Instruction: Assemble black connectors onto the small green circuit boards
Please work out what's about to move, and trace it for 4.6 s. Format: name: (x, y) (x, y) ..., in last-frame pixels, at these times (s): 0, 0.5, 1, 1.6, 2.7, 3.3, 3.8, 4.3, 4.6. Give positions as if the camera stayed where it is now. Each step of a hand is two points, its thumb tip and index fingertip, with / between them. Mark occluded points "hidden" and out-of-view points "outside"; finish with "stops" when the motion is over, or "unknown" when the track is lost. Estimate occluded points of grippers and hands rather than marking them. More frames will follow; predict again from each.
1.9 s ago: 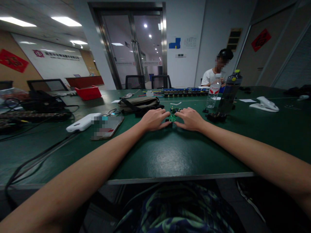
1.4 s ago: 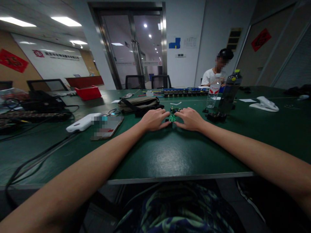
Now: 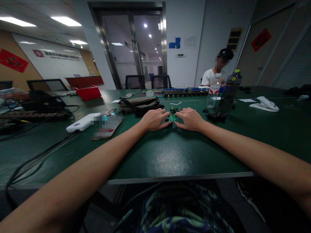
left hand: (171, 123)/(168, 117) (171, 122)/(167, 117) (171, 122)/(168, 116) (171, 123)/(170, 115) (169, 128)/(167, 120) (166, 125)/(167, 118) stops

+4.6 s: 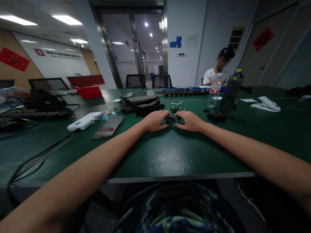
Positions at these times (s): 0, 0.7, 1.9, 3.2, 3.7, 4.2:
black connector block: hidden hidden (182, 111) (183, 113) (187, 115) (185, 119)
right hand: (175, 125)/(174, 120) (176, 125)/(173, 120) (178, 122)/(178, 120) (189, 117)/(182, 113) (192, 115)/(185, 114) (192, 118)/(186, 116)

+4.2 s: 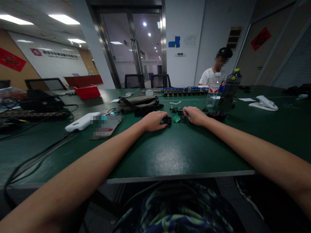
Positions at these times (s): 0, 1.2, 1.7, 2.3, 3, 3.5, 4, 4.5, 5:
right hand: (191, 118)/(185, 116) (185, 116)/(180, 117) (185, 115)/(181, 115) (186, 115)/(182, 114) (187, 113)/(183, 114) (178, 120)/(174, 117) (178, 123)/(174, 119) stops

